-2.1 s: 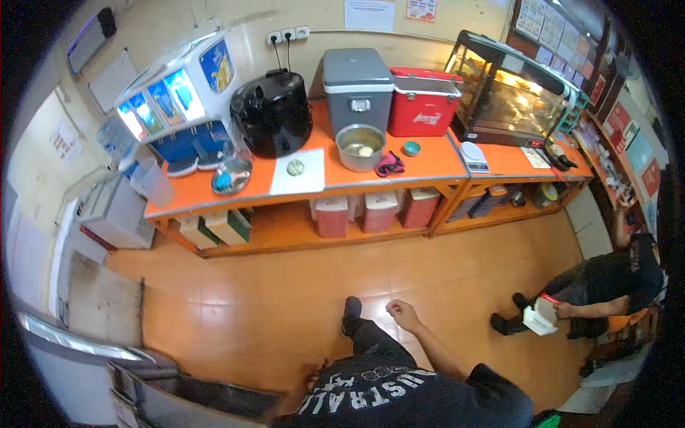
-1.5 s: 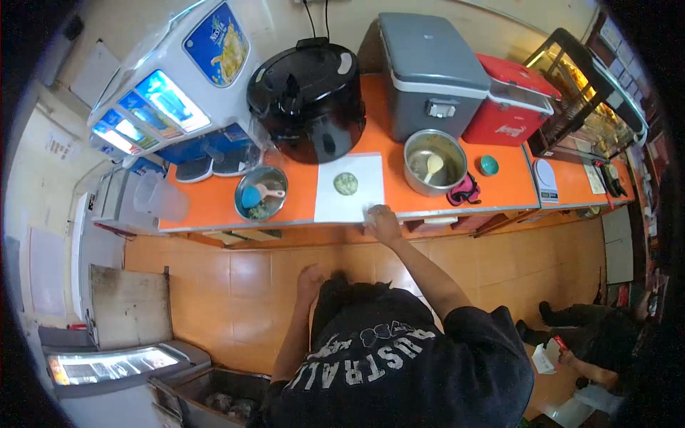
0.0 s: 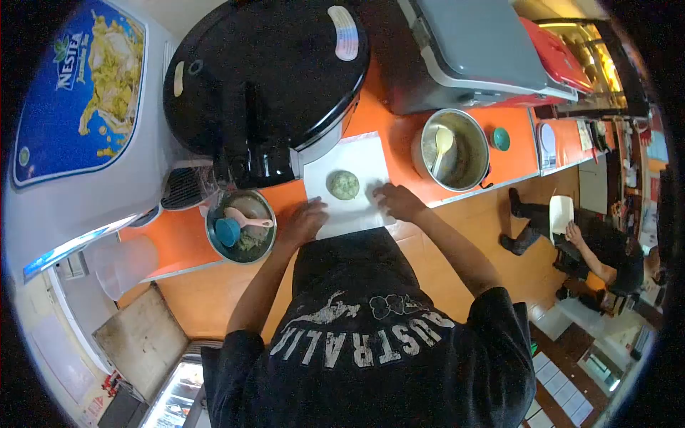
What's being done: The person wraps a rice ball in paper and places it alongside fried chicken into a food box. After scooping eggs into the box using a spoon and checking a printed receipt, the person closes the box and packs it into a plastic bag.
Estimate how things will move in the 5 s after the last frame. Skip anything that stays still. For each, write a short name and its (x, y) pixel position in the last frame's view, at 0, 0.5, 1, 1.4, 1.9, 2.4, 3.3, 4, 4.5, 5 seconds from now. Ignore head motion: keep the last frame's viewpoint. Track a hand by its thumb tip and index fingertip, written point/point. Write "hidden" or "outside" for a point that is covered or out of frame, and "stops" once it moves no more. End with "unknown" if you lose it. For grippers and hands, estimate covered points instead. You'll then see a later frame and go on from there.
rice ball with white wrapping paper: (344, 186) (346, 184) (343, 181) (342, 162) (339, 167) (338, 166) (349, 167) (333, 171) (343, 182) (345, 194)
left hand: (320, 222)/(326, 213) (317, 193)/(318, 195) (312, 183)/(308, 192) (350, 204)/(345, 182) (355, 204)/(349, 178) (325, 189)/(317, 179) (332, 178)/(338, 167) (305, 182)/(304, 174) (357, 221)/(346, 196) (349, 216)/(345, 198)
right hand: (384, 214)/(381, 206) (373, 176)/(377, 169) (363, 177)/(371, 170) (366, 156)/(366, 145) (360, 154)/(360, 145) (362, 158)/(364, 151) (369, 166)/(364, 160) (353, 176)/(350, 171) (352, 190)/(345, 186) (355, 208)/(348, 197)

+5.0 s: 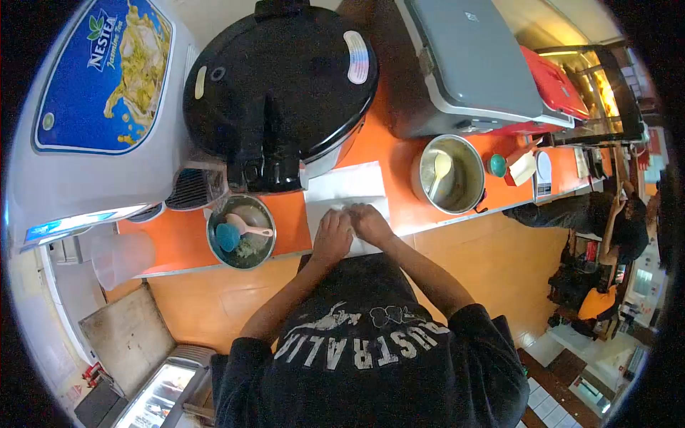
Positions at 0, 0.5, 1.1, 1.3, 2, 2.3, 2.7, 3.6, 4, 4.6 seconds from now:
rice ball with white wrapping paper: (345, 211) (345, 212) (341, 213) (343, 206) (411, 231) (490, 269) (524, 269) (548, 192) (539, 176) (567, 184)
white paper food box: (520, 167) (520, 167) (520, 167) (520, 167) (520, 167) (520, 167) (520, 167) (520, 167) (522, 161) (551, 180)
left hand: (347, 231)/(344, 213) (329, 221)/(329, 200) (332, 214)/(334, 206) (323, 203)/(328, 192) (394, 216)/(402, 210) (490, 262)/(485, 256) (523, 262)/(519, 258) (548, 182)/(543, 182) (519, 176)/(512, 174) (532, 188)/(528, 176)
right hand: (353, 225)/(347, 213) (357, 223)/(356, 203) (355, 218)/(351, 204) (354, 220)/(355, 199) (415, 254)/(427, 235) (487, 280)/(500, 266) (525, 278)/(537, 269) (549, 193)/(543, 186) (541, 178)/(532, 171) (567, 187)/(560, 178)

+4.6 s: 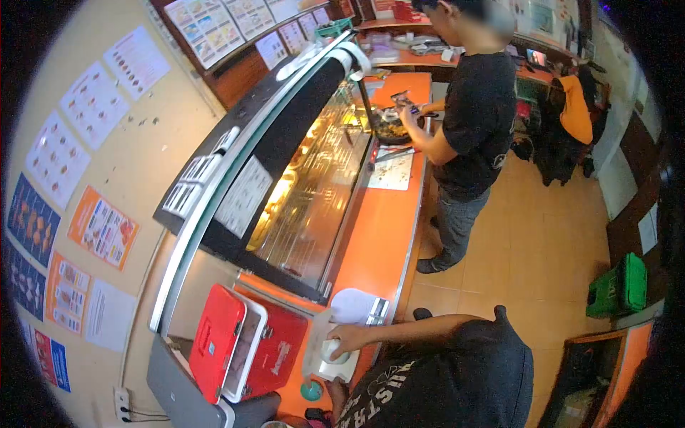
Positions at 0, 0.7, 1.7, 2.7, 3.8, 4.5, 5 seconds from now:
rice ball with white wrapping paper: (334, 349) (374, 244) (371, 231) stops
white paper food box: (334, 352) (369, 251) (366, 230) stops
left hand: (341, 371)/(330, 365) (371, 273)/(371, 272) (365, 256)/(372, 262) (407, 273)/(413, 275) (449, 302)/(445, 305) (450, 320)/(452, 317) (444, 319)/(445, 320)
right hand: (332, 359)/(330, 347) (369, 259)/(367, 245) (385, 241)/(383, 232) (477, 282)/(479, 285) (510, 267)/(512, 269) (488, 251)/(487, 251) (496, 263)/(496, 264)

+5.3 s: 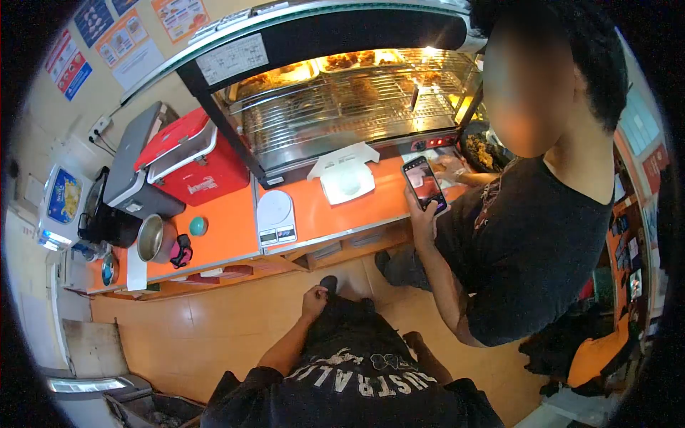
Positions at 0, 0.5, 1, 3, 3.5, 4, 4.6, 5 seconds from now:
rice ball with white wrapping paper: (349, 184) (349, 184) (349, 184) (349, 184) (373, 179) (373, 179) (364, 183) (358, 186)
white paper food box: (346, 179) (346, 179) (346, 179) (355, 174) (370, 175) (370, 174) (364, 175) (352, 184)
fried chicken piece: (427, 156) (427, 156) (427, 156) (427, 156) (427, 156) (427, 156) (427, 156) (337, 191)
left hand: (324, 291)/(326, 289) (332, 288)/(329, 289) (330, 276)/(329, 275) (333, 180)/(331, 181) (345, 178)/(348, 178) (341, 178)/(347, 177) (336, 180)/(342, 178) (325, 188)/(331, 186)
right hand: (401, 333)/(401, 336) (406, 320)/(405, 321) (396, 333)/(395, 335) (396, 353)/(390, 357) (407, 343)/(402, 345) (393, 344)/(390, 350) (397, 336)/(393, 341) (396, 338)/(392, 343)

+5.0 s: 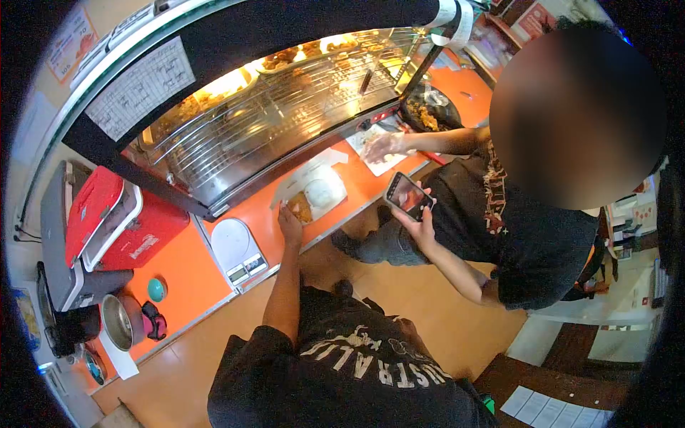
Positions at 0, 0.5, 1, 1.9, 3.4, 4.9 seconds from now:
rice ball with white wrapping paper: (319, 192) (329, 225) (362, 289) (495, 281) (481, 117) (465, 96)
white paper food box: (314, 193) (323, 225) (357, 293) (498, 280) (482, 114) (469, 93)
fried chicken piece: (301, 207) (304, 234) (333, 288) (482, 277) (472, 120) (460, 102)
left hand: (283, 204)/(287, 198) (285, 230)/(294, 221) (318, 281)/(329, 273) (490, 267)/(486, 263) (486, 120)/(479, 121) (476, 96)/(465, 100)
right hand: (396, 317)/(393, 322) (342, 253)/(345, 251) (378, 306)/(382, 293) (519, 289)/(512, 289) (492, 108)/(486, 109) (401, 83)/(400, 84)

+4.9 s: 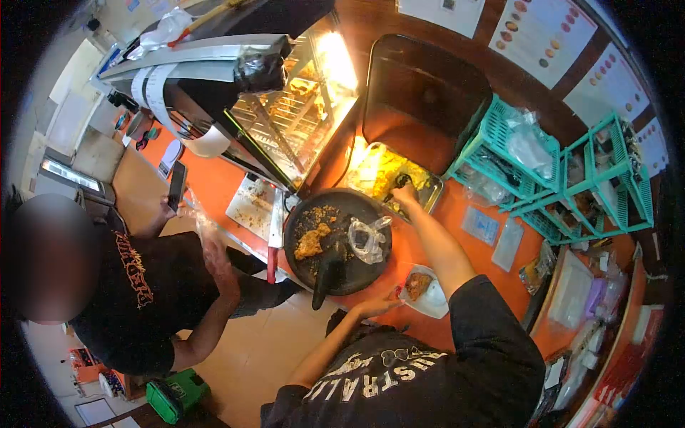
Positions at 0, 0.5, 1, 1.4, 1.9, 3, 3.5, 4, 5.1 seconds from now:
black serving spoon: (400, 183) (416, 182) (412, 182) (410, 169) (413, 181) (410, 205) (404, 223) (404, 223) hidden
printed receipt: (158, 98) (158, 98) (158, 98) (158, 98) (158, 98) (158, 98) (158, 98) (175, 123) (402, 285)
left hand: (405, 300)/(403, 286) (400, 283)/(400, 268) (416, 247)/(409, 228) (422, 238)/(408, 220) (420, 241)/(408, 220) (351, 250)/(355, 265) (234, 189)/(234, 180) (169, 142)/(177, 130) (386, 343)/(387, 335)
right hand: (390, 190)/(395, 193) (427, 185)/(425, 182) (421, 201)/(423, 201) (423, 182)/(422, 175) (423, 197)/(425, 196) (424, 225)/(423, 211) (441, 233)/(439, 232) (445, 256)/(442, 251) (424, 257)/(413, 221)

